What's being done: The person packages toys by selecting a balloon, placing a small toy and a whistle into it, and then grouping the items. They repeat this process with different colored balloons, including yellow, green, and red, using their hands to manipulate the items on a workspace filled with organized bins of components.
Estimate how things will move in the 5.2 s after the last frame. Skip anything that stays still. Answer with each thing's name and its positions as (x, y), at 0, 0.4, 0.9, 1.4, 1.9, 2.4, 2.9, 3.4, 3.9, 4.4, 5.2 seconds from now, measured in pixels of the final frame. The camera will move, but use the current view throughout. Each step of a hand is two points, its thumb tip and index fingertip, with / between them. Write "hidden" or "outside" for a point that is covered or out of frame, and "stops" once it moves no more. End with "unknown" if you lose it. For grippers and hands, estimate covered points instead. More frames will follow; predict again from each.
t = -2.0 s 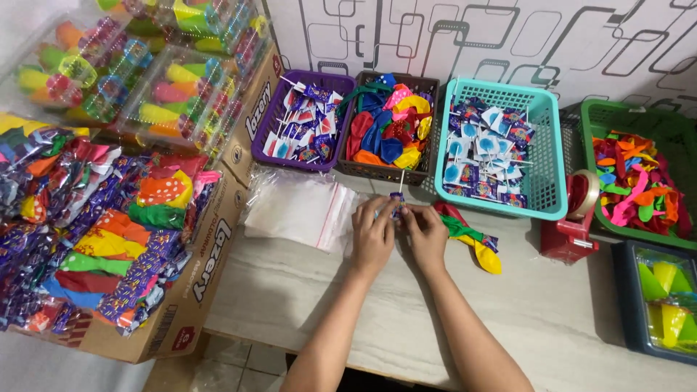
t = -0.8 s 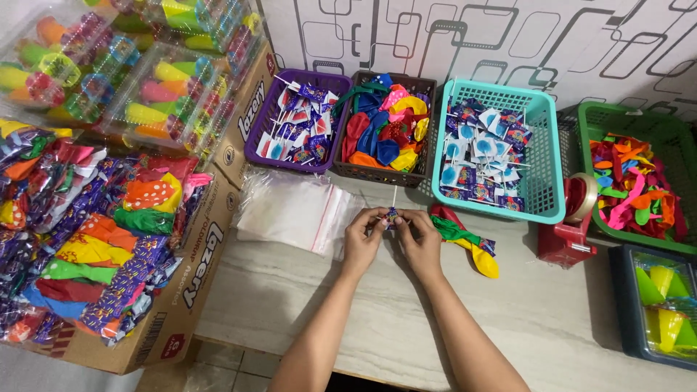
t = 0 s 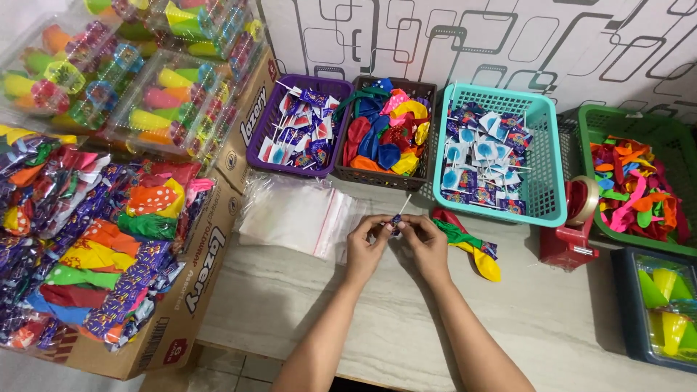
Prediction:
lollipop in purple wrapper: (396, 222) (376, 184) (368, 160) (373, 161) (378, 187) (386, 217) (385, 219) (382, 218) (371, 226) (375, 225) (381, 225)
red patterned balloon: (399, 135) (399, 135) (394, 136) (404, 143) (423, 174) (411, 198) (400, 213) (402, 209) (413, 208) stops
left hand: (392, 224)/(393, 218) (373, 184)/(373, 179) (365, 156)/(365, 151) (371, 159)/(371, 154) (372, 184)/(375, 178) (386, 209)/(389, 202) (384, 212)/(387, 205) (376, 214)/(381, 209) (373, 228)/(377, 223) (378, 225)/(381, 222) (390, 225)/(392, 220)
right hand: (399, 225)/(399, 220) (409, 158)/(412, 155) (397, 158)/(389, 136) (421, 156)/(421, 142) (441, 160)/(439, 161) (424, 186)/(422, 182) (408, 222)/(400, 207) (415, 209)/(408, 200) (408, 216)/(423, 198) stops

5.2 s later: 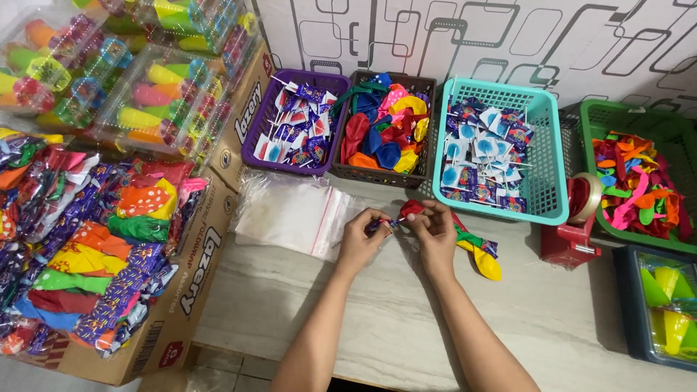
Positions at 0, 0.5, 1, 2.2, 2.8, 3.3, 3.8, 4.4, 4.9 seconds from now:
lollipop in purple wrapper: (380, 225) (381, 226) (384, 226) (388, 225) (393, 226) stops
red patterned balloon: (412, 210) (409, 208) (412, 206) (404, 199) (402, 197) (403, 196) (410, 199) (406, 200) (413, 204)
left hand: (389, 226)/(391, 221) (386, 224)/(388, 219) (388, 221)/(389, 216) (384, 216)/(385, 207) (393, 219)/(393, 209) (387, 218)/(389, 211) (391, 218)/(395, 204) (392, 221)/(393, 214) (394, 224)/(401, 210)
right hand: (408, 217)/(423, 201) (404, 222)/(418, 202) (401, 220)/(424, 217) (396, 223)/(397, 215) (397, 225)/(400, 214) (397, 226)/(402, 215) (397, 226)/(402, 212) (401, 223)/(412, 208) (408, 218)/(413, 205)

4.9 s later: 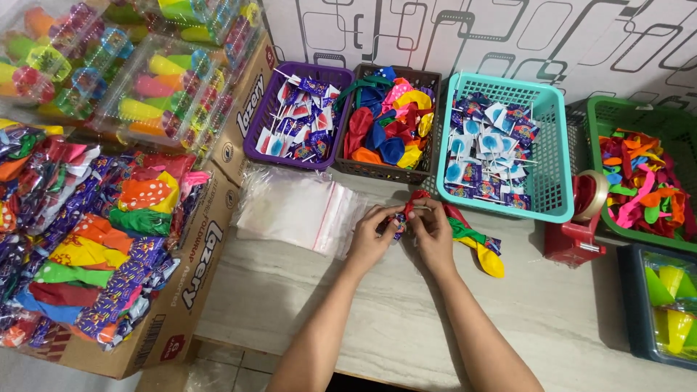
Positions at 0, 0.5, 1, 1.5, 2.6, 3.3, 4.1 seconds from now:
red patterned balloon: (416, 200) (404, 189) (395, 191) (384, 199) (391, 196) (407, 194) (404, 194)
left hand: (397, 220)/(405, 206) (390, 214)/(395, 199) (391, 212)/(395, 205) (386, 210)/(389, 209) (392, 216)/(391, 214) stops
right hand: (411, 214)/(416, 201) (399, 220)/(406, 209) (407, 219)/(404, 209) (408, 210)/(405, 203) (404, 214)/(402, 205) (408, 215)/(407, 206) (407, 215)/(408, 208)

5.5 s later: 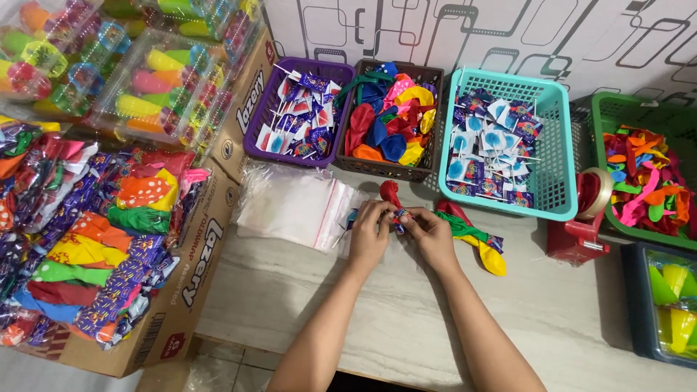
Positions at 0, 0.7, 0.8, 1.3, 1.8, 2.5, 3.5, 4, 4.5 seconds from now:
red patterned balloon: (390, 194) (391, 193) (390, 194) (388, 194) (397, 195) (398, 196) (405, 189) stops
left hand: (390, 210)/(395, 209) (394, 212)/(392, 209) (394, 212)/(393, 210) (389, 212)/(393, 211) (395, 213)/(396, 211) (394, 215)/(399, 215) (403, 218)/(400, 207) (398, 217)/(391, 201) (402, 220)/(406, 200)
right hand: (400, 217)/(399, 211) (403, 215)/(406, 207) (404, 216)/(410, 203) (402, 218)/(405, 206) (401, 221)/(406, 208) (406, 216)/(410, 210) (405, 214)/(411, 209) (412, 211)/(414, 205) (408, 217)/(407, 212)

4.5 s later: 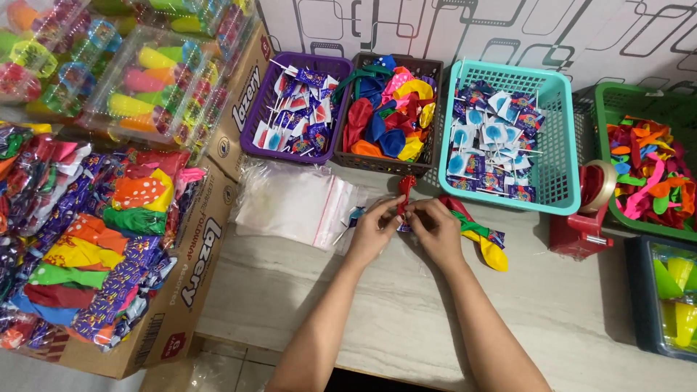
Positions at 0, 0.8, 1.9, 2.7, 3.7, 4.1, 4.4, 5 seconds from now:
lollipop in purple wrapper: (404, 222) (405, 219) (406, 228) (406, 220) (409, 218) (431, 214) (463, 222) (560, 236)
red patterned balloon: (406, 189) (394, 189) (399, 198) (392, 190) (394, 191) (388, 203) (417, 212) (513, 257)
left hand: (401, 216)/(405, 196) (402, 218)/(406, 192) (401, 231)/(407, 205) (397, 221)/(398, 197) (392, 211)/(386, 181) (372, 200)/(361, 179) (391, 214)/(387, 204) (397, 226)/(405, 226)
right hand: (407, 214)/(407, 209) (415, 208)/(414, 209) (409, 222)/(410, 213) (414, 210)/(413, 211) (406, 220)/(413, 206) (424, 218)/(421, 207) (456, 225)/(453, 212) (551, 248)/(563, 223)

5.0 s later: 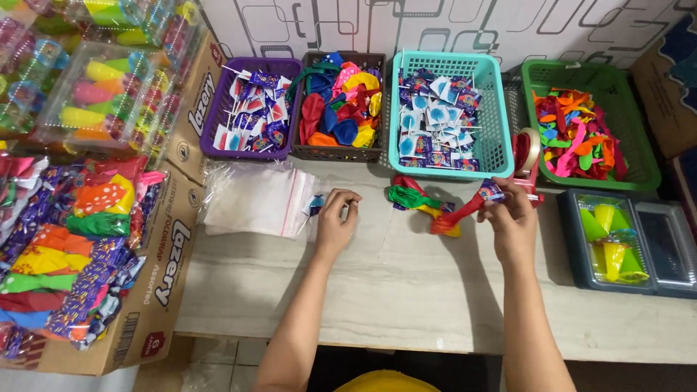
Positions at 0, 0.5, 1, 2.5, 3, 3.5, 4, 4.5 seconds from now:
lollipop in purple wrapper: (491, 192) (453, 207) (439, 205) (448, 203) stops
red patterned balloon: (455, 216) (416, 211) (410, 217) (421, 210) stops
lollipop in purple and white wrapper: (317, 204) (319, 205) (325, 200) (366, 185) (366, 193) (361, 184) stops
left hand: (353, 202)/(359, 201) (295, 200)/(299, 191) (318, 211)/(320, 205) (350, 192)/(352, 190) (349, 193)/(346, 188) (357, 195)/(354, 175) (352, 193)/(352, 172) (349, 190)/(331, 181)
right hand: (487, 204)/(495, 181) (456, 217)/(469, 206) (442, 209)/(446, 206) (359, 188)/(363, 175) (361, 192)/(361, 182) (361, 187)/(366, 179) (363, 187)/(370, 180) (357, 193)/(357, 180)

